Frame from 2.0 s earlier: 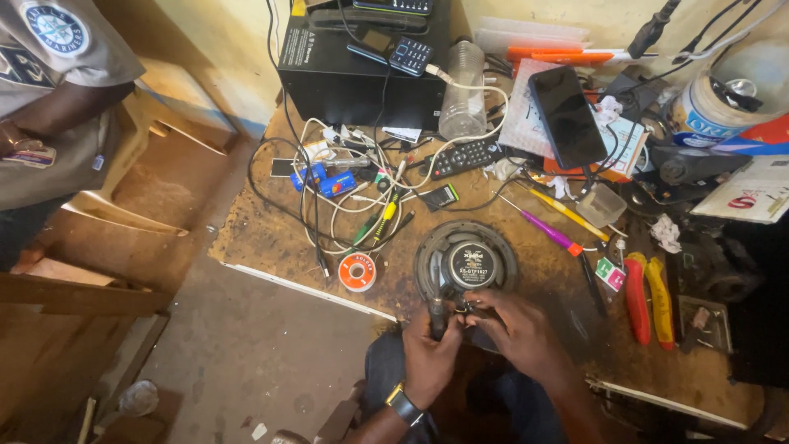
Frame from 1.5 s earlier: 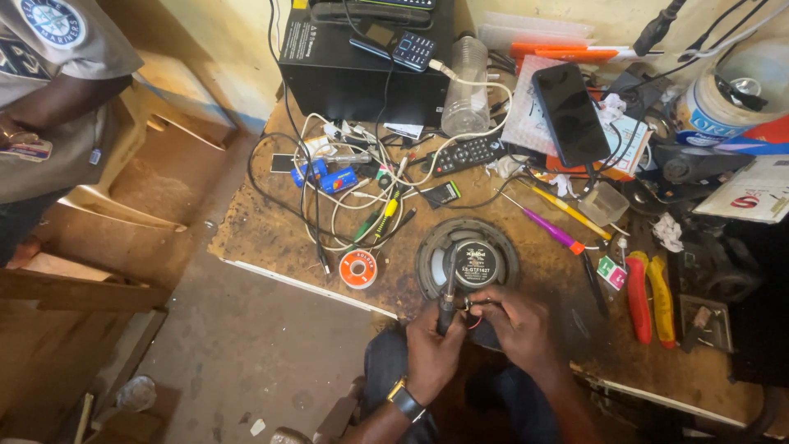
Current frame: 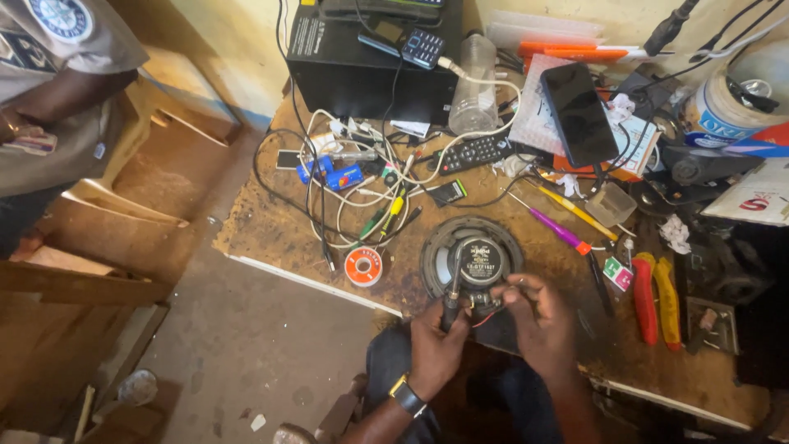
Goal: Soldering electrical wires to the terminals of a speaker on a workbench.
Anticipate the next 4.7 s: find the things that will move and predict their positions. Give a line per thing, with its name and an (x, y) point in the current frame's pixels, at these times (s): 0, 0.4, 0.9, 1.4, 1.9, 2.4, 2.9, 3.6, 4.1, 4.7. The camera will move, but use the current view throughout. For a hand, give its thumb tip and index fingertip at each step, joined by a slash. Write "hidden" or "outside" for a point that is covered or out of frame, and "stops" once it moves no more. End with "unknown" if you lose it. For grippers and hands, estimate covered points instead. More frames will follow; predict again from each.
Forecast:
soldering iron: (451, 303) (450, 304) (450, 303) (438, 306) (443, 314) (456, 323) (469, 333) (471, 331) (464, 323) (477, 331)
thin red wire: (482, 321) (482, 321) (483, 319) (477, 319) (486, 329) (493, 342) (504, 351) (509, 349) (501, 336) (511, 347)
metal nail clipper: (503, 291) (528, 297) (546, 303) (562, 284) (565, 277) stops
left hand: (465, 309)/(467, 320) (466, 311)/(469, 307) (467, 311)/(469, 304) (462, 314)/(441, 299) (472, 321)/(454, 309) (482, 329)/(468, 339) (486, 344)/(488, 338) (488, 340)/(487, 345) (483, 330)/(482, 334) (498, 342)/(491, 349)
right hand: (509, 294)/(508, 281) (525, 305)/(534, 287) (539, 314)/(546, 291) (551, 296)/(570, 253) (523, 308)/(513, 299) (561, 294)/(552, 280) (530, 344)/(521, 331) (513, 333)/(505, 322) (504, 323)/(493, 310) (505, 337)/(496, 336)

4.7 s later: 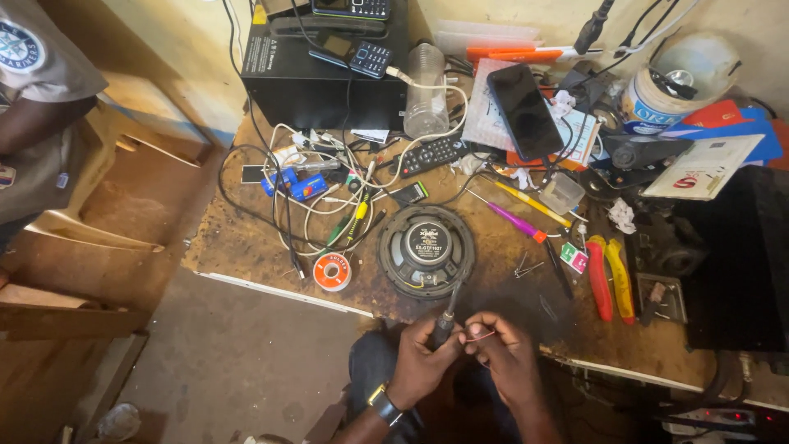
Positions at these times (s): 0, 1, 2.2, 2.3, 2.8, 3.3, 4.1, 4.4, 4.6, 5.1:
thin red wire: (478, 337) (472, 347) (474, 327) (476, 328) (472, 331) (472, 334) (470, 338) (479, 349) (482, 348) (486, 353)
metal nail clipper: (526, 266) (526, 266) (504, 328) (498, 329) (495, 326) (497, 326) (501, 329) (558, 262) (555, 257) (550, 254)
right hand: (473, 327)/(466, 328) (530, 327)/(530, 314) (501, 338)/(525, 297) (499, 339)/(508, 311) (495, 331)/(505, 314) (494, 329)/(504, 313) (506, 328)/(510, 317) (560, 271)/(565, 256) (559, 263)/(578, 246) (539, 309)/(542, 308)

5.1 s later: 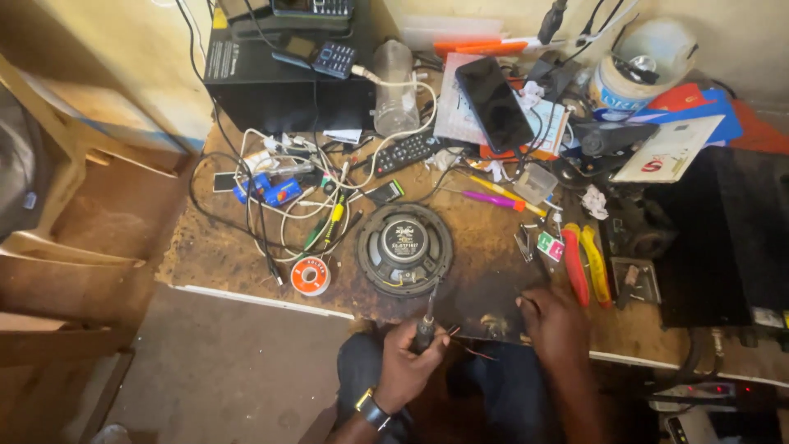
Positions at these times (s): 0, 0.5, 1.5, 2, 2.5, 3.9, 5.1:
thin red wire: (469, 349) (465, 351) (453, 340) stops
right hand: (521, 302)/(524, 300) (489, 336)/(485, 334) (458, 350)/(459, 348) (455, 349)/(458, 346) (460, 349)/(459, 348) (459, 346)/(457, 346) (458, 344)/(457, 337)

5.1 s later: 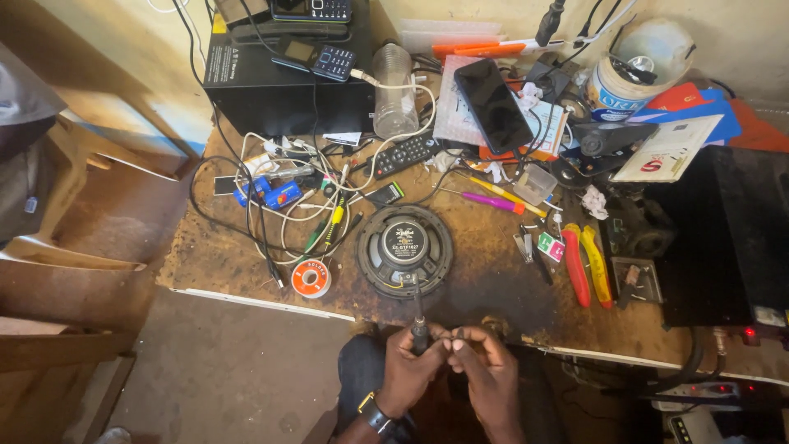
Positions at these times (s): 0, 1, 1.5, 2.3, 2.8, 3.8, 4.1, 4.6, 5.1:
thin red wire: (451, 342) (452, 339) (453, 337) (465, 360) (464, 368) (466, 370) (480, 370) (463, 358) (468, 354)
small thin blade: hidden hidden hidden (506, 340) hidden hidden (512, 277) (509, 274) (507, 271)
right hand: (458, 343)/(457, 336) (450, 348)/(455, 345) (454, 346)/(456, 343) (492, 325)/(505, 319) (490, 305)/(484, 293) (478, 312)/(481, 312) (518, 292)/(523, 288) (513, 279)/(518, 287) (516, 281)/(515, 282)

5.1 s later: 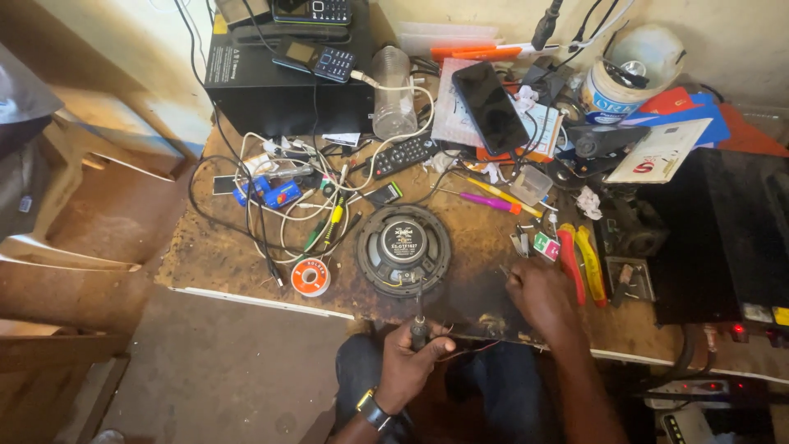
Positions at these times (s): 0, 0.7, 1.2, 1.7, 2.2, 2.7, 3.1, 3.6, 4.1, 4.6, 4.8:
thin red wire: (469, 352) (458, 340) (458, 372) (456, 351) (455, 367) (455, 351) (455, 351) (456, 347) (456, 346) (451, 368) (453, 368)
small thin blade: (505, 270) (468, 320) (478, 338) (468, 329) (469, 339) (457, 333) (460, 336) (458, 334) (456, 332) (454, 329) (461, 332)
left hand: (452, 340)/(443, 338) (460, 345)/(446, 349) (453, 343)/(454, 339) (461, 347)/(455, 352) (451, 339)/(451, 343) (455, 340)/(454, 342) (455, 341)/(454, 341) (455, 343)/(456, 347) (454, 345)/(454, 349) (452, 337)/(452, 337) (451, 336)/(448, 342)
right hand: (515, 281)/(513, 281) (461, 339)/(454, 325) (464, 344)/(468, 346) (458, 346)/(458, 341) (470, 353)/(480, 347) (465, 349)/(461, 334) (463, 348)/(461, 341) (456, 349)/(458, 343) (462, 344)/(458, 340) (456, 335)/(458, 333) (466, 339)/(470, 334)

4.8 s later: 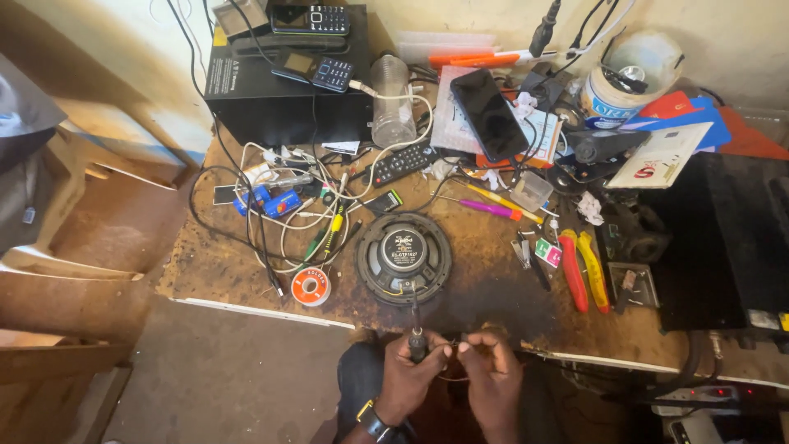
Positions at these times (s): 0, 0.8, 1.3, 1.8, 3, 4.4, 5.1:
thin red wire: (452, 377) (437, 417) (440, 425) (446, 427) (445, 422) (445, 419) (441, 409)
left hand: (449, 345)/(446, 351) (456, 349)/(454, 358) (455, 352)/(456, 351) (446, 344)/(449, 354) (443, 339)/(446, 349) (432, 332)/(433, 335) (434, 344)/(441, 342)
right hand: (465, 347)/(469, 342) (461, 348)/(463, 344) (465, 343)/(470, 341) (459, 354)/(458, 349) (453, 350)/(454, 346) (481, 313)/(463, 299) (465, 319)/(452, 317)

